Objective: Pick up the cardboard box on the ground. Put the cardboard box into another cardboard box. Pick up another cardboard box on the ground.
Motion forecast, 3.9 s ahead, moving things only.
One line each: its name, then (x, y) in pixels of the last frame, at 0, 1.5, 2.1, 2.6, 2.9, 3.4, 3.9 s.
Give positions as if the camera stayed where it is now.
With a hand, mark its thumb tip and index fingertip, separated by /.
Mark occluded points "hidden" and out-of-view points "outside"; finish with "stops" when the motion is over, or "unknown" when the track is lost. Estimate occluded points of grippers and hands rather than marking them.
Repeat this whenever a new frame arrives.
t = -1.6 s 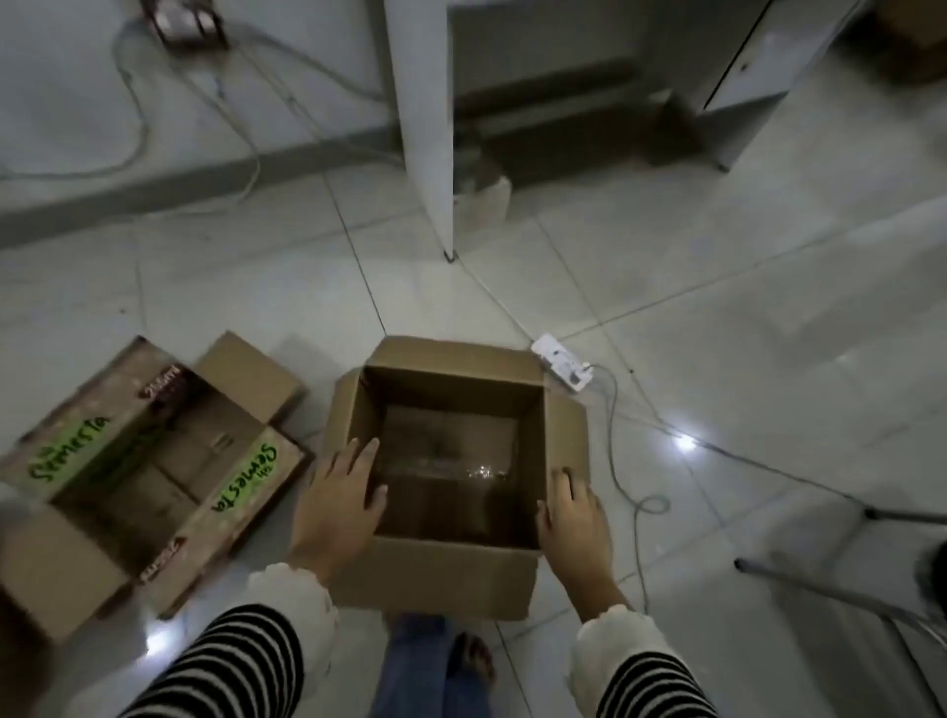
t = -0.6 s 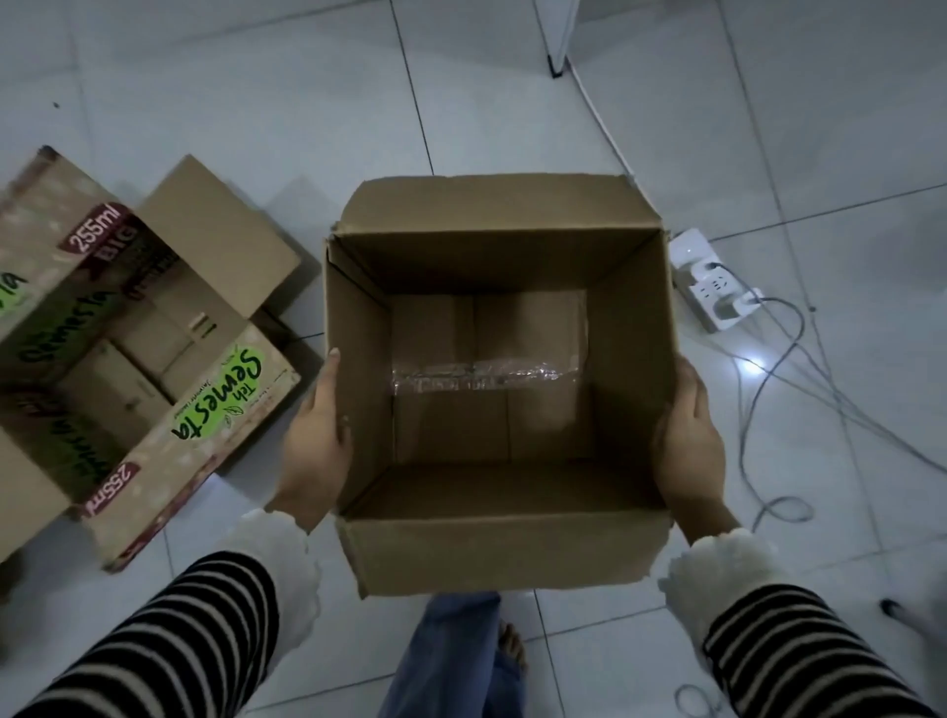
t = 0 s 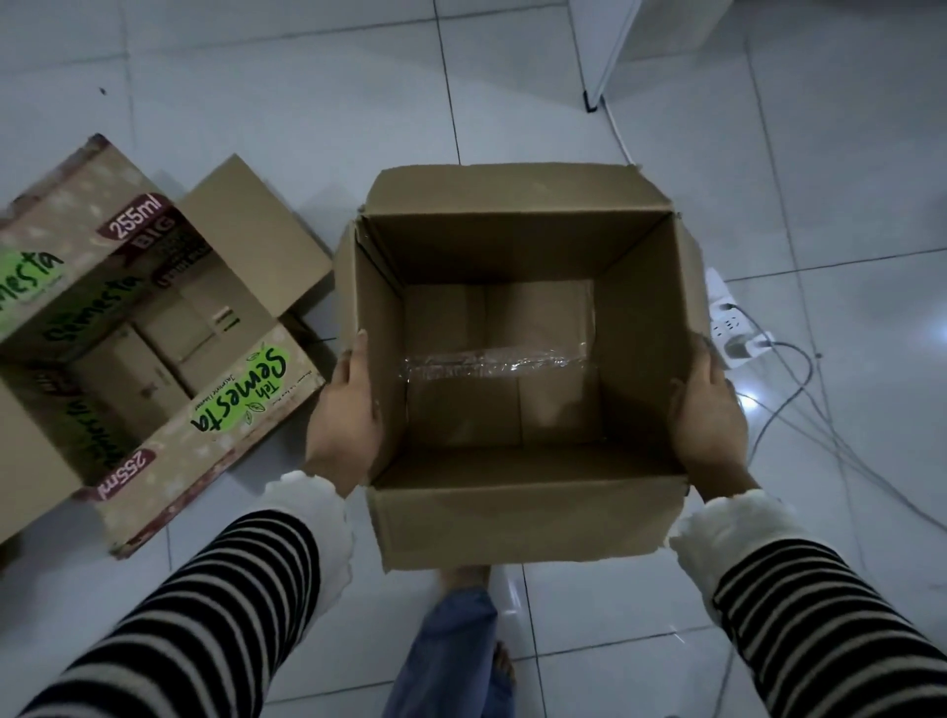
large plain cardboard box: (521, 363) (346, 360) stops
Teh Semesta printed cardboard box: (141, 348) (178, 351) (196, 392) (180, 402) (154, 386) stops
left hand: (369, 401)/(356, 325) (65, 447)/(4, 411) (13, 459)/outside outside outside outside outside
right hand: (679, 384)/(699, 333) (258, 304)/(237, 259) (282, 429)/(273, 365) (173, 438)/(191, 393) outside outside outside

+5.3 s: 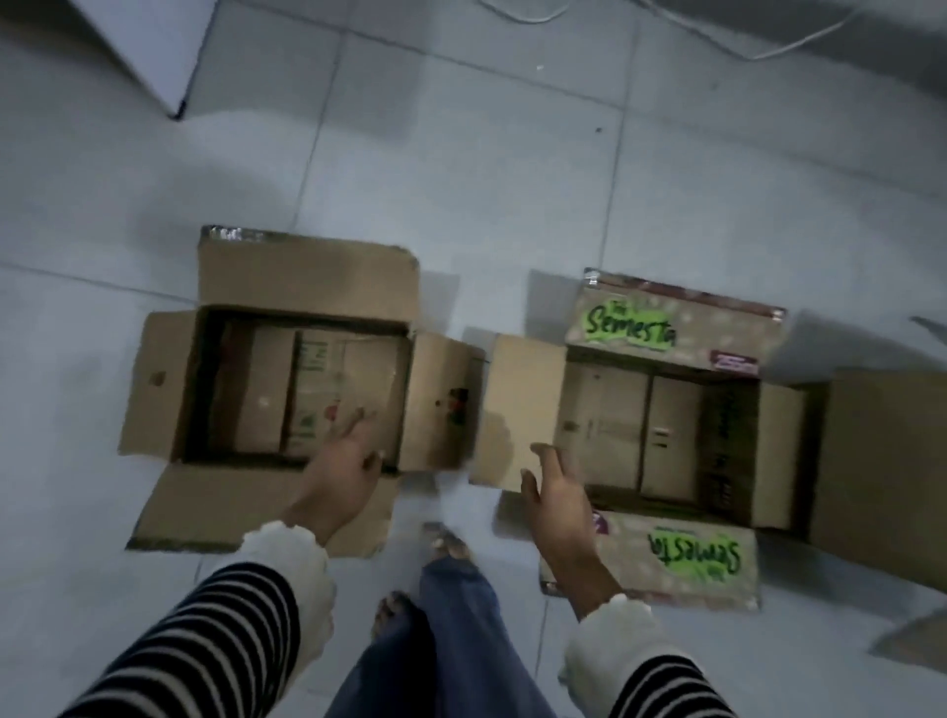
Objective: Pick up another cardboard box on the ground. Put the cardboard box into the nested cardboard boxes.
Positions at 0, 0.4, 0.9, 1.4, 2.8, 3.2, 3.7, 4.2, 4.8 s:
Teh Semesta printed cardboard box: (658, 437) (658, 437) (633, 433) (613, 428) outside outside outside outside outside
left hand: (374, 455)/(374, 409) (565, 443)/(556, 399) (549, 427)/(548, 381) (535, 422)/(487, 364) outside outside outside outside outside
right hand: (527, 473)/(533, 447) (715, 482)/(720, 473) (741, 463)/(755, 434) (711, 450)/(736, 419) outside outside outside outside outside

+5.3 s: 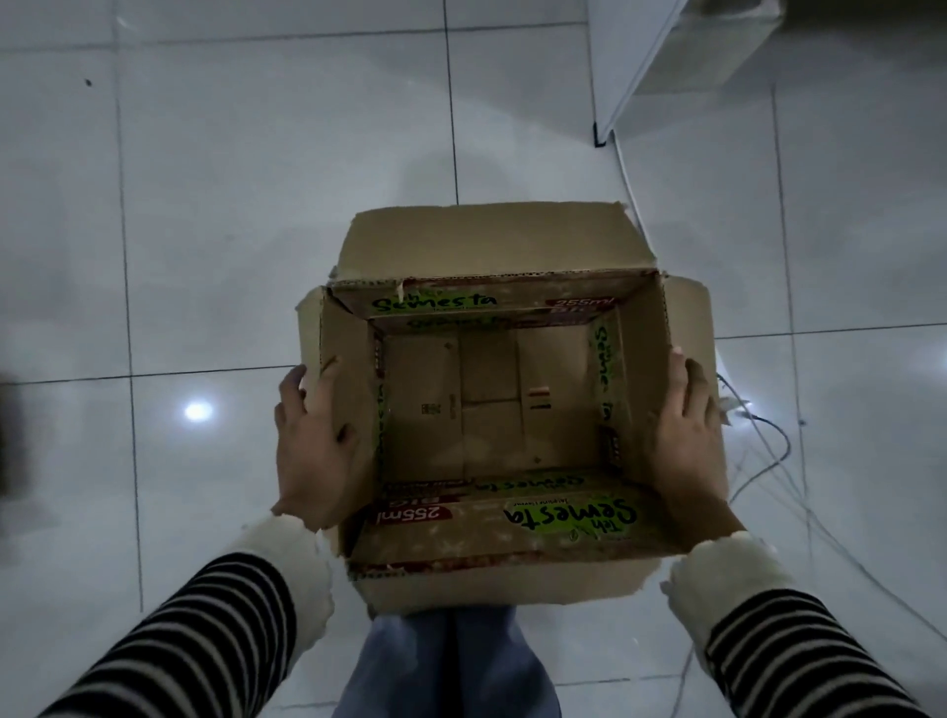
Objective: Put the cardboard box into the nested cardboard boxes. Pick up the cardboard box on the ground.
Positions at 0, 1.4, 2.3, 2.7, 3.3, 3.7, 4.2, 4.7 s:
Teh Semesta printed cardboard box: (491, 415) (478, 383) stops
left hand: (341, 433)/(334, 364) outside unknown
right hand: (647, 426)/(680, 351) (314, 569)/(305, 495) unknown

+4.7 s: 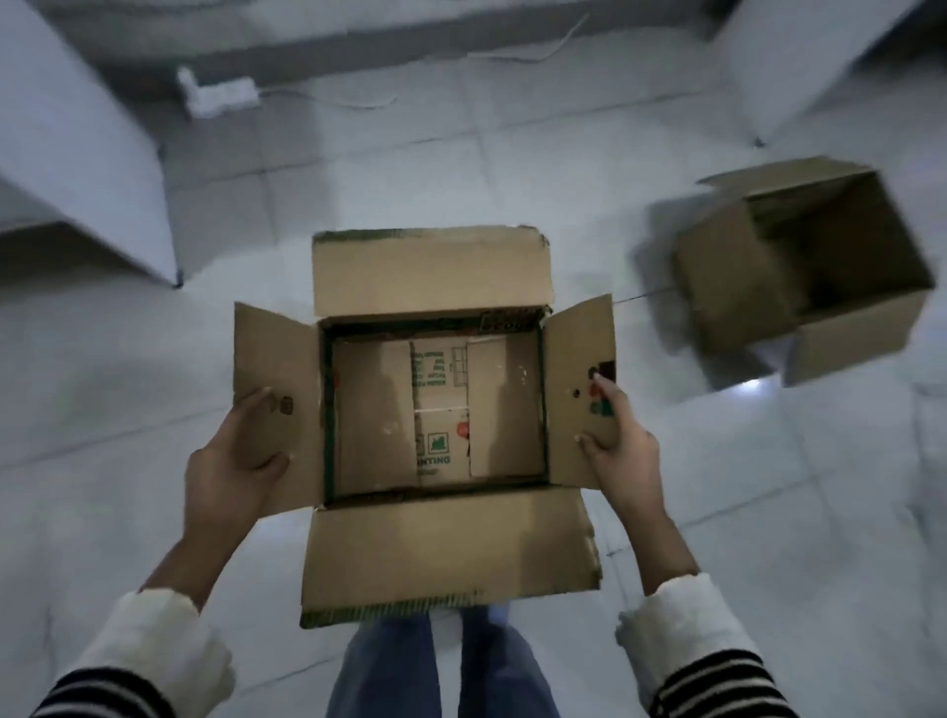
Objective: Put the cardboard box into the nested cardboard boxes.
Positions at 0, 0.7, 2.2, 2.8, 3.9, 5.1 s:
large plain cardboard box: (806, 266) (806, 266) (806, 266) (806, 266) (806, 266) (747, 163)
Teh Semesta printed cardboard box: (781, 261) (781, 261) (781, 261) (781, 261) (781, 261) (733, 166)
small green-trimmed cardboard box: (436, 412) outside (917, 208) (870, 223) (813, 254) (767, 151)
left hand: (289, 458)/(268, 397) outside (834, 233)/(820, 204) (810, 263)/(798, 233) (773, 299)/(762, 265) (713, 201)/(713, 158)
right hand: (581, 441)/(597, 377) outside outside (929, 228)/(944, 189) (892, 262)/(883, 231) (841, 170)/(842, 130)

